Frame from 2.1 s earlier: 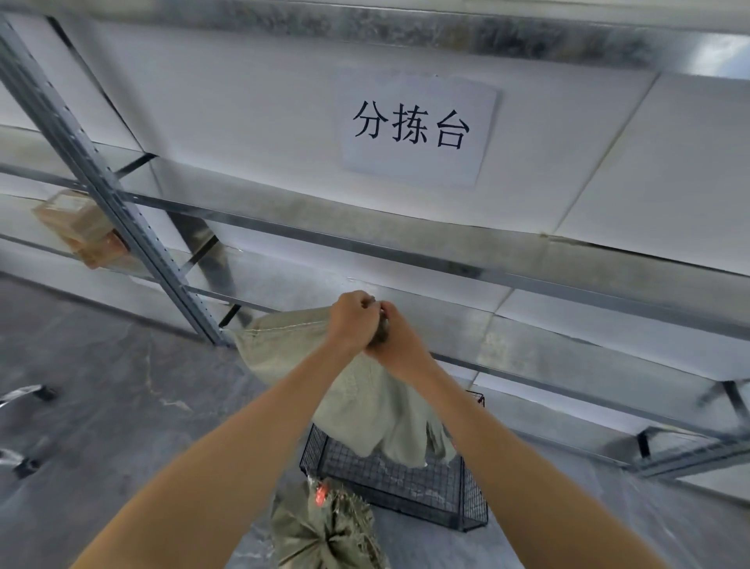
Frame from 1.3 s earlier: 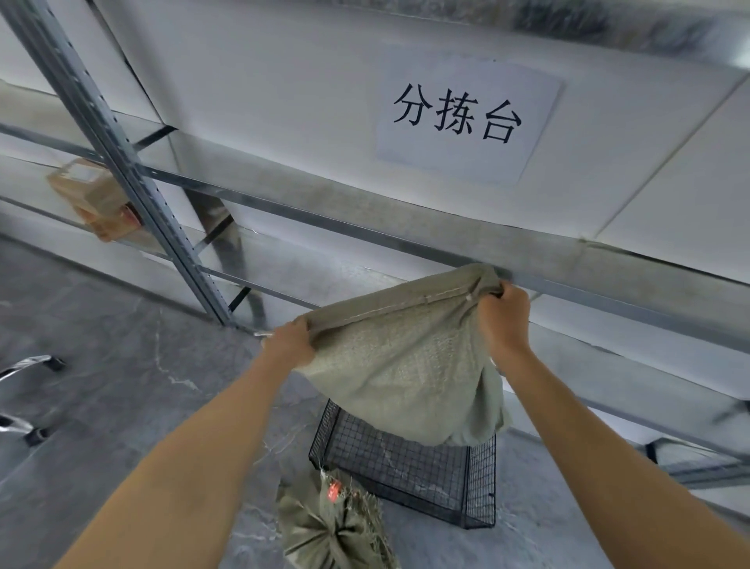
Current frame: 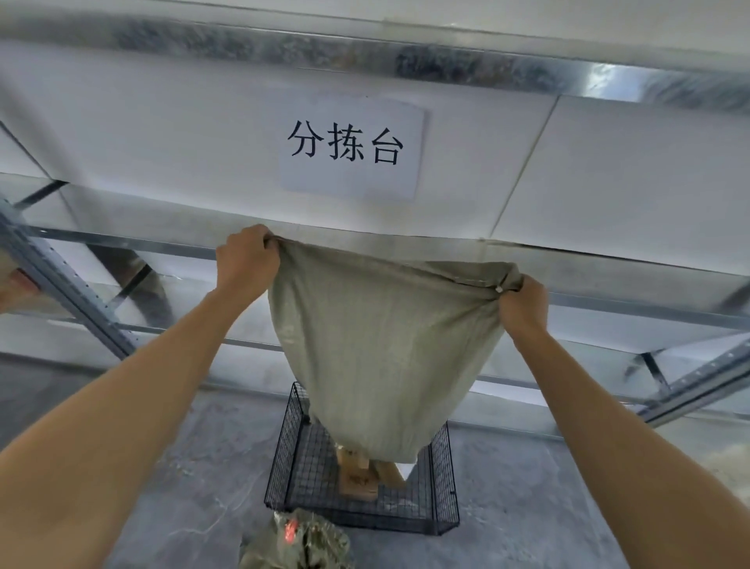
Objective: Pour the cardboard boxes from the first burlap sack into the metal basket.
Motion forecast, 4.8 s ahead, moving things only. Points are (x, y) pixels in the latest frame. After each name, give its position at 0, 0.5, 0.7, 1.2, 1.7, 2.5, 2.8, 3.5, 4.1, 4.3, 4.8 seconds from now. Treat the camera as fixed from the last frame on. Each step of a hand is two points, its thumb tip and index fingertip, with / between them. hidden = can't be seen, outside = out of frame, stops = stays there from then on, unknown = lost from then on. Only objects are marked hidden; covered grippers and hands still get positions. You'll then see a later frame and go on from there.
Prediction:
green burlap sack: (381, 346) (377, 324) (375, 320) (373, 317) (372, 341) (373, 322) (365, 315) (416, 303) (376, 331) (378, 322) (394, 253)
wide printed cardboard box: hidden hidden hidden hidden hidden hidden hidden hidden hidden (418, 477) (408, 445)
left hand: (261, 238)/(269, 247) (277, 216)/(279, 230) (236, 190)/(248, 193) (241, 176)/(251, 175) (204, 220)/(220, 225) (199, 143)/(216, 145) (261, 193)/(273, 200) (246, 213)/(258, 213) (254, 245)/(264, 260) (253, 230)/(267, 241) (263, 143)/(280, 154)
right hand: (518, 304)/(501, 293) (514, 251)/(498, 248) (526, 258)/(510, 254) (533, 224)/(526, 213) (546, 237)/(534, 238) (585, 184)/(564, 192) (548, 174)/(532, 186) (647, 120)/(618, 121) (520, 186)/(497, 203) (520, 161)/(498, 182) (629, 94)/(609, 97)

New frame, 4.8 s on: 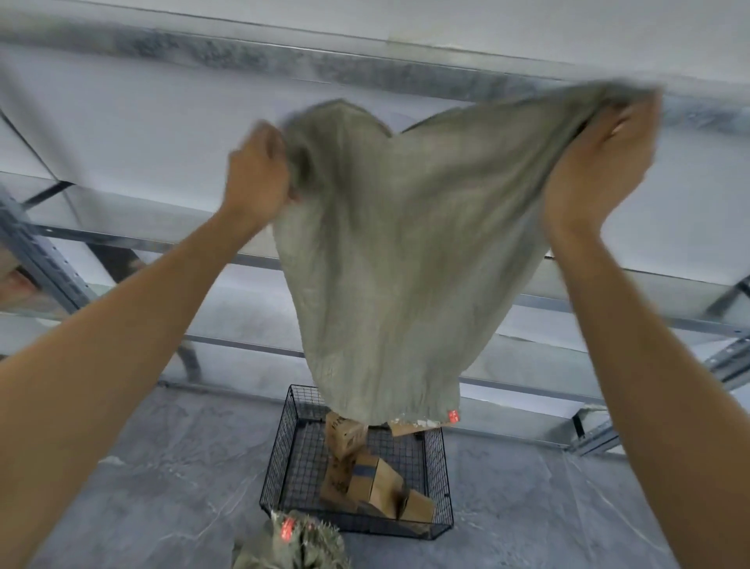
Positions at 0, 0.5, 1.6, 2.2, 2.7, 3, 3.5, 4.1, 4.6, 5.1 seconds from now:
green burlap sack: (398, 252) (367, 253) (368, 318) (363, 343) (348, 342) (364, 354) (398, 370) (399, 366) (381, 362) (396, 364)
wide printed cardboard box: (410, 428) (408, 494) stops
left hand: (280, 148)/(295, 159) (272, 161)/(285, 173) (216, 198)/(213, 202) (316, 219)/(307, 228) (375, 204)/(387, 205) (363, 189)/(374, 206) (325, 222)/(318, 234) (331, 266)/(326, 268) (340, 240)/(324, 247) (296, 267)/(281, 262)
right hand: (609, 113)/(592, 115) (525, 147)/(507, 165) (562, 223)/(543, 234) (450, 225)/(462, 246) (387, 208)/(383, 229) (399, 220)/(391, 229) (448, 214)/(425, 223) (488, 244)/(478, 254) (494, 247)/(481, 251) (444, 237)/(418, 241)

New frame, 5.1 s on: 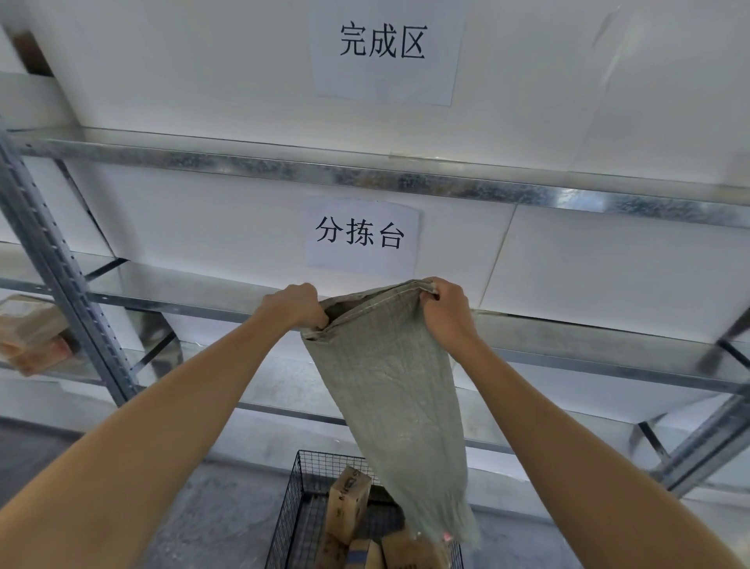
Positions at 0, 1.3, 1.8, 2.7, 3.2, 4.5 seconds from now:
green burlap sack: (398, 399) (375, 407) (385, 389) (394, 400) (384, 372) (353, 380)
left hand: (319, 320)/(308, 316) (329, 310)/(311, 317) (307, 320)/(307, 328) (310, 349)/(310, 357) (338, 288)/(347, 303) (304, 280)/(320, 268)
right hand: (433, 295)/(414, 298) (439, 309)/(427, 314) (438, 309)/(426, 316) (449, 313)/(434, 315) (468, 311)/(451, 308) (442, 318)/(433, 295)

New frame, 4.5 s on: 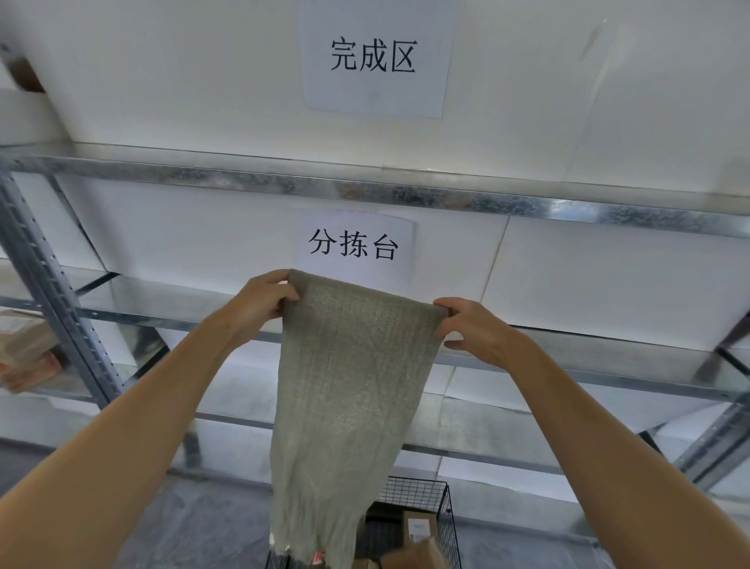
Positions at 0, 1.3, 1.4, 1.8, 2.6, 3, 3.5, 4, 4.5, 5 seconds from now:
green burlap sack: (346, 399) (356, 411) (356, 405) (361, 393) (368, 414) (373, 381) (371, 436) (369, 371) (352, 424) (354, 391)
left hand: (294, 297)/(311, 284) (300, 327)/(287, 326) (302, 326)/(281, 323) (300, 291)/(298, 283) (313, 315)/(294, 320) (312, 298)/(306, 296) (329, 332)/(325, 317) (317, 309)/(312, 295) (298, 291)/(317, 294) (309, 319)/(320, 293)
right hand: (435, 333)/(426, 310) (429, 335)/(421, 331) (430, 330)/(433, 335) (439, 305)/(441, 285) (437, 319)/(438, 320) (448, 308)/(450, 292) (433, 339)/(430, 311) (447, 317)/(455, 312) (450, 308)/(431, 301) (423, 335)/(425, 304)

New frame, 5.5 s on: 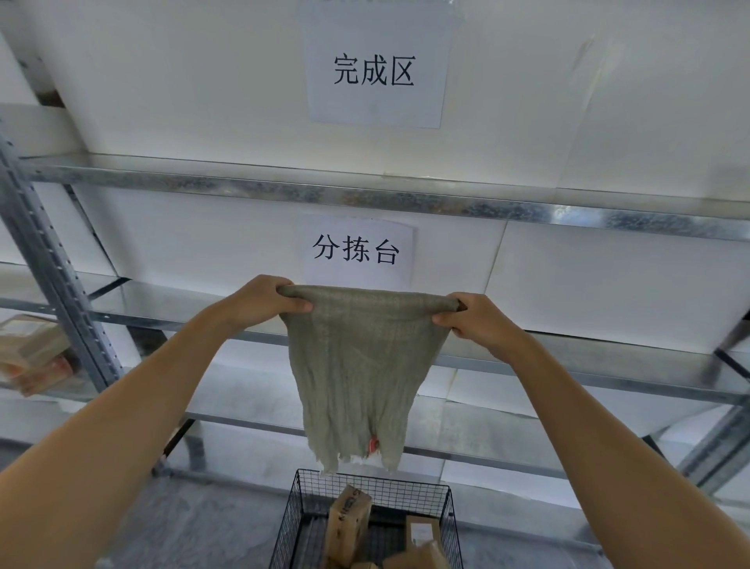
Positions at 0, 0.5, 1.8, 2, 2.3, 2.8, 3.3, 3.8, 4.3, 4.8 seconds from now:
green burlap sack: (361, 364) (358, 425) (368, 414) (369, 413) (368, 364) (373, 371) (371, 388) (374, 327) (373, 337) (366, 333)
left hand: (313, 306)/(298, 311) (297, 286)/(304, 290) (300, 291)/(298, 282) (295, 287)/(310, 294) (324, 316)/(319, 302) (311, 316)/(310, 317) (297, 304)/(308, 309) (303, 319)/(311, 320) (310, 307)/(313, 294) (314, 289)/(321, 299)
right hand: (434, 318)/(436, 318) (445, 304)/(432, 295) (446, 311)/(440, 292) (451, 307)/(430, 303) (417, 331)/(426, 308) (439, 327)/(440, 322) (449, 311)/(427, 308) (434, 326)/(435, 322) (444, 325)/(438, 315) (442, 314)/(423, 310)

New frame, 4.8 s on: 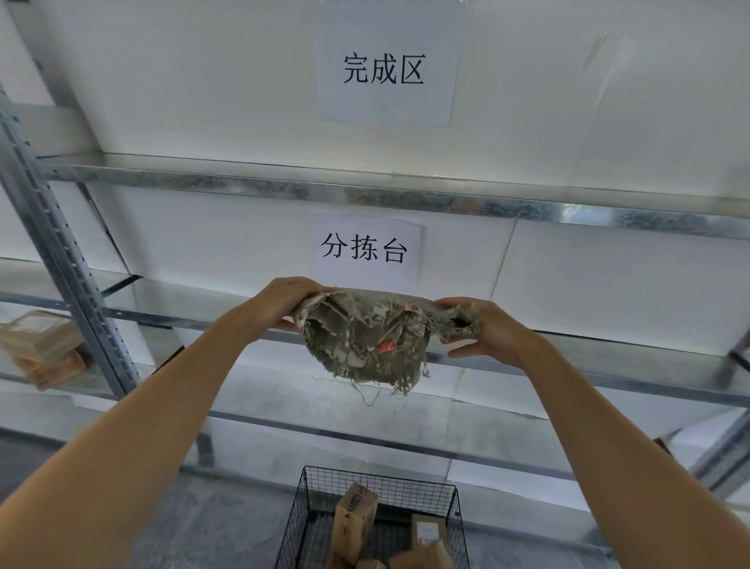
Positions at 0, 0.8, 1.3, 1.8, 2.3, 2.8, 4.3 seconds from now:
green burlap sack: (375, 331) (371, 315) (330, 337) (181, 367) outside outside (106, 504)
left hand: (324, 287)/(331, 296) (313, 306)/(312, 303) (254, 336)/(262, 332) (78, 396)/(89, 364) outside outside (64, 525)/(63, 518)
right hand: (452, 312)/(432, 308) (434, 315)/(433, 307) (397, 326)/(383, 307) (266, 354)/(255, 329) (7, 402)/outside outside (145, 485)/(140, 478)

